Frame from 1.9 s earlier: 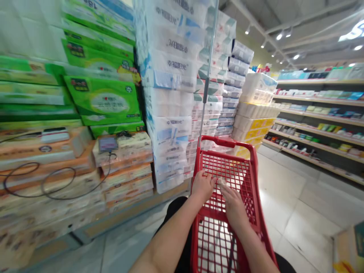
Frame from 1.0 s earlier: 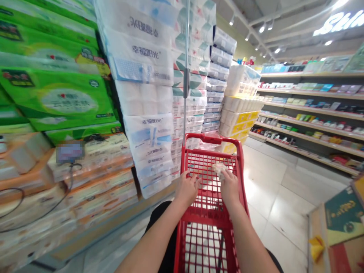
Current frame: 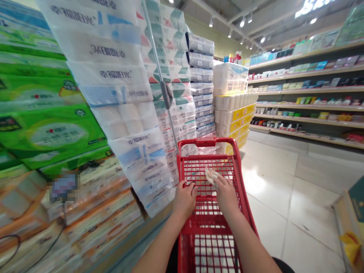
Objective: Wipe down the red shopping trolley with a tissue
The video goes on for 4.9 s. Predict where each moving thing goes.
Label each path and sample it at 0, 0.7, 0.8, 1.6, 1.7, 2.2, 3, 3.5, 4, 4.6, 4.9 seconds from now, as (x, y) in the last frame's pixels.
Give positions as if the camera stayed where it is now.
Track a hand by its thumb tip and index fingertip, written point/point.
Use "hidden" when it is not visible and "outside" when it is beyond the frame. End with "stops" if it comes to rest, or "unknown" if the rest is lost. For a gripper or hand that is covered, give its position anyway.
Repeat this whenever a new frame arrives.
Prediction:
crumpled white tissue: (211, 176) (212, 171) (210, 169) (207, 171) (202, 175) (206, 174) (205, 176) (189, 182) (199, 178) (188, 185) (199, 179)
left hand: (196, 188)/(195, 185) (196, 183)/(195, 180) (195, 182)/(194, 179) (191, 185)/(188, 181) (191, 186)/(188, 182) (188, 189)/(186, 185) stops
right hand: (216, 192)/(205, 182) (217, 184)/(207, 174) (216, 184)/(205, 174) (212, 183)/(204, 177) (210, 186)/(202, 179) (211, 187)/(204, 179) (208, 189)/(201, 181) (203, 194)/(194, 187) (203, 191)/(196, 183) (202, 196)/(193, 188) (205, 194)/(197, 186)

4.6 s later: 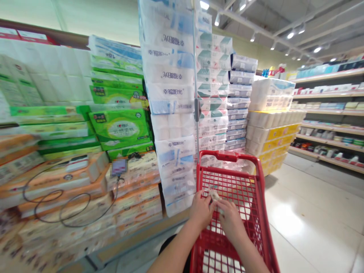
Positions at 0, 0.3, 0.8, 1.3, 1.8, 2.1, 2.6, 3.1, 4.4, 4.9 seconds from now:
crumpled white tissue: (214, 196) (226, 193) (213, 194) (231, 191) (229, 191) (232, 193) (229, 197) (238, 197) (223, 202) (233, 197)
right hand: (229, 211)/(219, 200) (232, 210)/(224, 199) (226, 211)/(218, 202) (237, 205)/(228, 195) (237, 207)/(227, 196) (238, 203)/(232, 189) (230, 205)/(224, 199) (237, 204)/(229, 195) (233, 208)/(225, 195) (235, 205)/(230, 194)

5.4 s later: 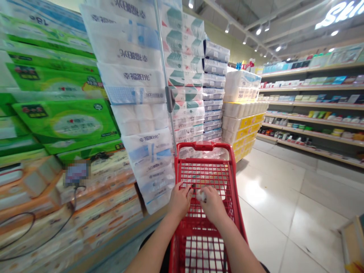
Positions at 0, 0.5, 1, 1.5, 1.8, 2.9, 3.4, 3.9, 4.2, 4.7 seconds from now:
crumpled white tissue: (201, 196) (199, 192) (207, 168) (207, 170) (207, 170) (211, 166) (209, 166) (208, 169) (207, 172) (216, 169)
left hand: (192, 190)/(191, 186) (192, 191)/(191, 189) (190, 190)/(189, 186) (190, 183)/(189, 186) (199, 172)/(197, 170) (200, 176)/(199, 170) stops
right hand: (206, 199)/(201, 194) (205, 195)/(198, 188) (209, 171)/(206, 165) (213, 176)/(205, 166) (211, 174)/(207, 165) (214, 173)/(208, 164) (212, 171)/(208, 163) (213, 173)/(208, 166) (213, 175)/(206, 167) (215, 174)/(211, 166)

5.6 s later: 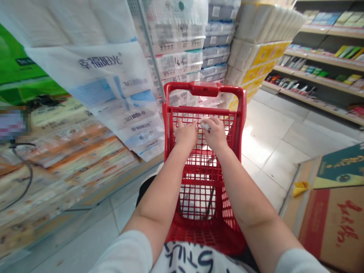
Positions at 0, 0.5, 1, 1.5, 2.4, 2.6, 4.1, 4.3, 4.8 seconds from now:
crumpled white tissue: (205, 125) (216, 123) (204, 127) (219, 122) (204, 129) (215, 123) (207, 125) (217, 120) (203, 129)
left hand: (198, 128)/(197, 122) (199, 129)/(197, 122) (199, 129)/(197, 122) (199, 129)/(197, 122) (199, 129)/(197, 122) (199, 129)/(197, 121) (198, 129)/(197, 122) (198, 129)/(197, 122) (201, 135)/(196, 117)
right hand: (210, 128)/(205, 121) (215, 127)/(210, 121) (211, 129)/(204, 123) (216, 126)/(212, 120) (209, 130)/(203, 124) (213, 129)/(209, 122) (211, 129)/(206, 120) (216, 127)/(213, 117) (203, 125)/(204, 121)

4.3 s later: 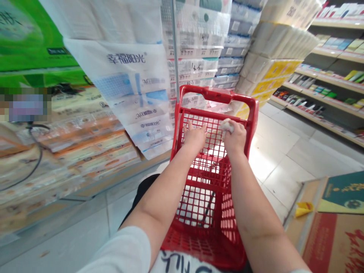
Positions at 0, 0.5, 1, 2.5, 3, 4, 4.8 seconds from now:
crumpled white tissue: (227, 126) (212, 133) (211, 135) (205, 124) (199, 124) (206, 126) (201, 119)
left hand: (207, 133)/(206, 126) (209, 139)/(206, 121) (205, 136)/(206, 126) (208, 138)/(212, 126) (205, 137)/(208, 123) (210, 136)/(214, 124) (204, 132)/(208, 118)
right hand: (225, 132)/(223, 122) (213, 129)/(214, 126) (223, 132)/(222, 133) (221, 137)/(222, 130) (219, 141)/(221, 128) (228, 154)/(219, 135) (223, 152)/(221, 131)

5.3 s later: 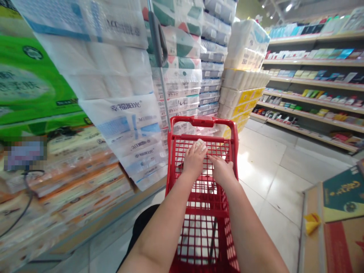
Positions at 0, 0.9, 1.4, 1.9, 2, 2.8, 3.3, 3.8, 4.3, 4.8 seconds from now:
crumpled white tissue: (200, 146) (188, 143) (203, 142) (189, 138) (194, 140) (199, 152) (189, 145) (200, 151) (188, 149) (189, 147)
left hand: (199, 157)/(205, 147) (194, 154)/(196, 144) (200, 153)/(207, 143) (194, 149)/(199, 139) (195, 151)/(200, 141) (202, 166)/(207, 155) (195, 164)/(201, 152) (199, 164)/(206, 154) (197, 162)/(198, 150) (195, 162)/(197, 149)
right hand: (217, 169)/(207, 155) (217, 171)/(208, 156) (215, 166)/(209, 156) (214, 165)/(207, 156) (214, 165)/(207, 157) (214, 165)/(208, 158) (214, 166)/(208, 158) (214, 165)/(208, 158) (214, 166)/(208, 157) (212, 164)/(208, 159)

